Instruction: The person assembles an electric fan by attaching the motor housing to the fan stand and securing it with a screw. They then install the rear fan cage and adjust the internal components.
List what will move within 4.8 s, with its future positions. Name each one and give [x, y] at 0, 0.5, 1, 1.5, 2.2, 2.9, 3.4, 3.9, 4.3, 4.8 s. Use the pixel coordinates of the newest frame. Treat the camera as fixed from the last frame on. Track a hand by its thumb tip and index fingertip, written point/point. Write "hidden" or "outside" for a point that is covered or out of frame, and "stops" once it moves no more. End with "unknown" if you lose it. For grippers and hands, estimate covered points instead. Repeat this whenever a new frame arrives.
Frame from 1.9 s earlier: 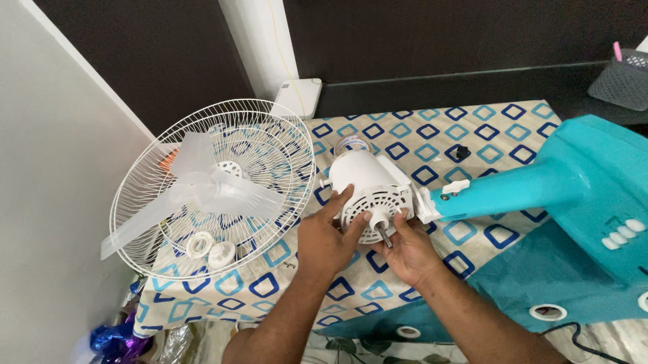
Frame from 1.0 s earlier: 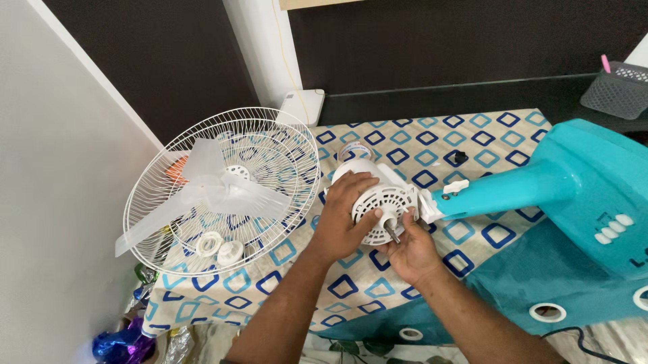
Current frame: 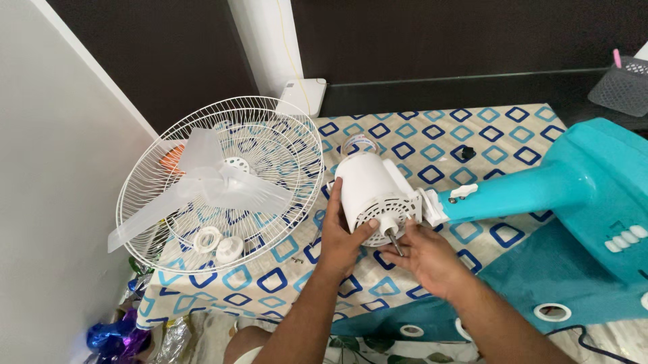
white vented motor cover: [386, 219] [387, 220] [385, 219] [384, 216] [385, 215] [382, 213] [379, 212] [380, 206] [380, 206] [383, 212]
left hand: [376, 223]/[342, 179] [375, 219]/[335, 184] [373, 217]/[344, 180] [371, 215]/[343, 180] [370, 214]/[342, 179] [367, 210]/[342, 180] [372, 216]/[343, 178] [365, 223]/[346, 181] [360, 214]/[351, 186] [352, 208]/[350, 185]
right hand: [409, 218]/[392, 223] [402, 214]/[410, 169] [414, 208]/[407, 194] [419, 202]/[407, 189] [417, 204]/[409, 190] [411, 204]/[407, 181] [363, 211]/[361, 187] [366, 213]/[365, 189] [365, 212]/[366, 191] [374, 215]/[366, 186]

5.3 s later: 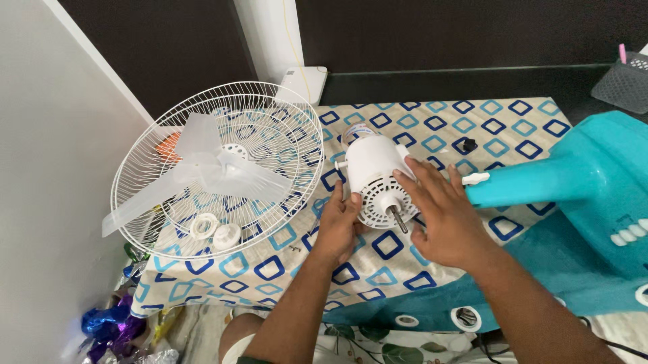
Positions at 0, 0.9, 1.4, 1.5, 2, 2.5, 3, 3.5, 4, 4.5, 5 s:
teal table fan body with white motor: [508, 186] [509, 184] [525, 177] [525, 176] [525, 164] [521, 152] [535, 148] [533, 148] [541, 142] [538, 146] [528, 148]
white vented motor cover: [388, 202] [391, 199] [395, 191] [395, 186] [397, 157] [404, 126] stops
left hand: [356, 192]/[340, 182] [371, 198]/[374, 185] [367, 187]/[363, 175] [366, 182]/[372, 176] [364, 159]/[362, 174] [389, 133]/[383, 110] [387, 134]/[383, 109] [385, 130]/[376, 100] [385, 127]/[379, 102] [383, 129]/[378, 106] [372, 137]/[366, 112]
right hand: [415, 230]/[400, 177] [389, 217]/[400, 162] [418, 216]/[412, 201] [417, 203]/[407, 189] [415, 176]/[415, 166] [413, 160]/[416, 158] [435, 135]/[443, 114] [429, 146]/[438, 136] [433, 146]/[431, 134] [431, 148]/[439, 136] [416, 154]/[427, 97]

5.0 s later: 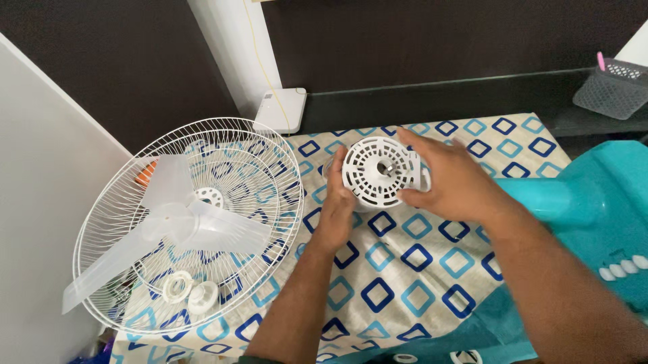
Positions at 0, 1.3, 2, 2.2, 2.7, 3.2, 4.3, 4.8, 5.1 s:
teal table fan body with white motor: [521, 196] [509, 187] [511, 188] [511, 187] [511, 189] [514, 188] [529, 185] [535, 187] [499, 197]
left hand: [345, 187]/[340, 151] [397, 192]/[364, 145] [380, 211]/[358, 146] [352, 182]/[350, 145] [353, 165]/[359, 145] [351, 169]/[356, 151] [345, 169]/[351, 152] [345, 167]/[349, 148] [340, 189]/[345, 159]
right hand: [398, 199]/[406, 134] [373, 206]/[394, 128] [371, 212]/[383, 130] [368, 206]/[381, 132] [370, 191]/[382, 133] [378, 191]/[380, 128] [411, 184]/[408, 146] [412, 182]/[404, 144] [471, 189]/[495, 184]

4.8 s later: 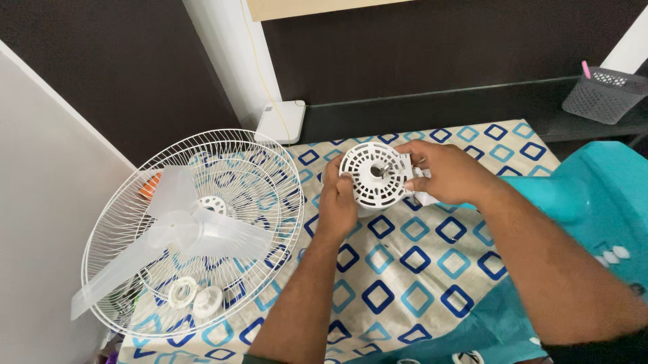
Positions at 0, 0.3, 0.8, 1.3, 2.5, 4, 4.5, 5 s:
teal table fan body with white motor: [523, 190] [490, 200] [505, 210] [496, 217] [494, 217] [500, 213] stops
white vented motor cover: [374, 175] [371, 187] [367, 223] [366, 245] [367, 244] [369, 219] [379, 218] [375, 219]
left hand: [343, 175]/[347, 157] [339, 196]/[343, 168] [331, 234]/[332, 212] [340, 221]/[336, 209] [353, 296]/[339, 272] [366, 238]/[374, 232] [379, 198]/[377, 200] [378, 195]/[372, 202]
right hand: [408, 188]/[399, 152] [463, 193]/[485, 187] [541, 216]/[513, 209] [524, 221]/[514, 208] [463, 261]/[466, 243] [500, 223]/[498, 228] [521, 192]/[502, 218] [542, 193]/[490, 216]

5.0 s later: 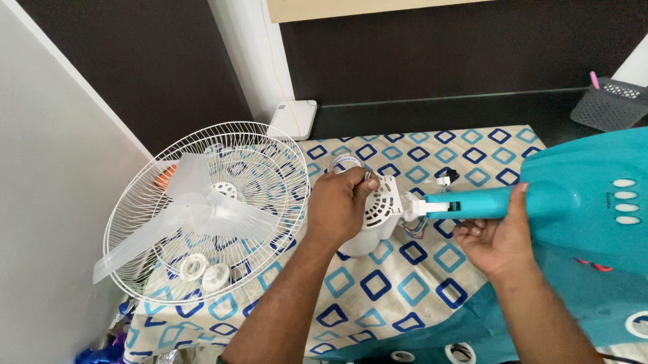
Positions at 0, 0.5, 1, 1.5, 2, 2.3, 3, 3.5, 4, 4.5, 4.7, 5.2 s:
teal table fan body with white motor: [492, 203] [485, 197] [476, 195] [477, 198] [475, 195] [474, 197] [473, 206] stops
white vented motor cover: [376, 202] [371, 197] [371, 197] [364, 200] [351, 194] [351, 191] [357, 203] stops
left hand: [379, 177]/[374, 184] [372, 170]/[369, 177] [370, 168]/[371, 176] [360, 176]/[361, 162] [383, 236]/[302, 179] [375, 229]/[318, 175] [376, 256]/[313, 199] [311, 293]/[305, 281] [276, 304]/[280, 281] [282, 297]/[285, 291] [313, 294]/[314, 288] [308, 285]/[308, 269]
right hand: [530, 184]/[483, 205] [512, 182]/[476, 203] [489, 175]/[464, 197] [503, 180]/[462, 206] [505, 178]/[466, 200] [486, 181]/[470, 202] [486, 201]/[451, 222] [396, 280]/[391, 281] [382, 276]/[379, 278] [391, 262]/[371, 275] [389, 262]/[366, 278] [446, 267]/[431, 256]

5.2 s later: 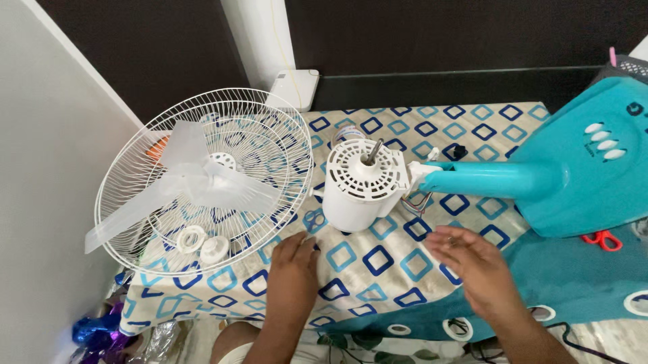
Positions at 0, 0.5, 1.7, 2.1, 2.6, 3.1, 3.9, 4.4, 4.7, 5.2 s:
teal table fan body with white motor: [486, 179] [486, 179] [483, 178] [490, 180] [487, 182] [486, 179] [494, 180] [498, 178] stops
white vented motor cover: [366, 168] [366, 168] [377, 174] [377, 182] [383, 176] [381, 172] [379, 191] stops
small metal screw: hidden hidden [434, 216] [427, 183] [386, 188] [378, 189] hidden hidden hidden hidden
left hand: [313, 254]/[314, 239] [295, 257]/[304, 241] [377, 170]/[367, 135] [380, 162]/[381, 161] [395, 148]/[391, 149] [390, 144]/[391, 145] stops
right hand: [453, 242]/[438, 232] [475, 250]/[476, 213] [433, 223]/[433, 212] [427, 191]/[429, 179] [390, 194]/[390, 187] stops

